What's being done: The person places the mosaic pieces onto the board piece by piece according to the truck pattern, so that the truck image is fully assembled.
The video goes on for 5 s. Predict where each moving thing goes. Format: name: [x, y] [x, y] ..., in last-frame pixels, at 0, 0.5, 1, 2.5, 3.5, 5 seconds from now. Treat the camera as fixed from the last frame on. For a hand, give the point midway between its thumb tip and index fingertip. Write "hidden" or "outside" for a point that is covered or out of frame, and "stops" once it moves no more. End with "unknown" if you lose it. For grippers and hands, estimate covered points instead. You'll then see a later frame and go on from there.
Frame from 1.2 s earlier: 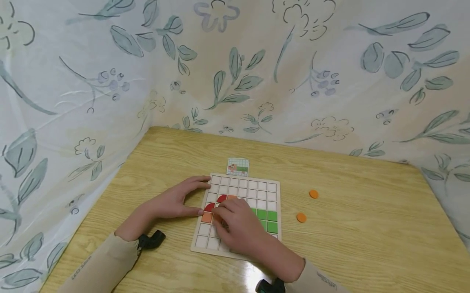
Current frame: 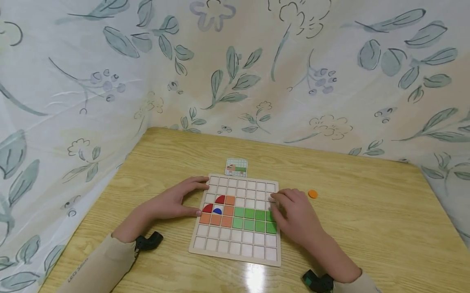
orange round mosaic piece: [313, 194] [313, 194] [311, 193] [287, 204] [260, 235] [259, 239]
right hand: [274, 202] [312, 192] [313, 195] [288, 205] [259, 236] [263, 229]

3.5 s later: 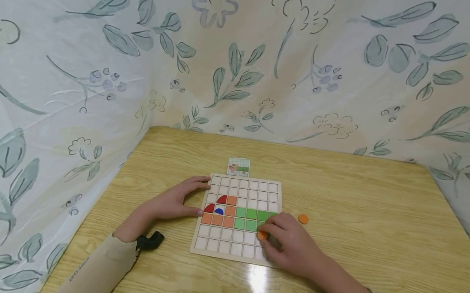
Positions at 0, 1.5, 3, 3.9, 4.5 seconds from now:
orange round mosaic piece: [303, 219] [303, 219] [303, 219] [302, 215] [283, 212]
right hand: [262, 236] [266, 230] [302, 219] [300, 218] [282, 215]

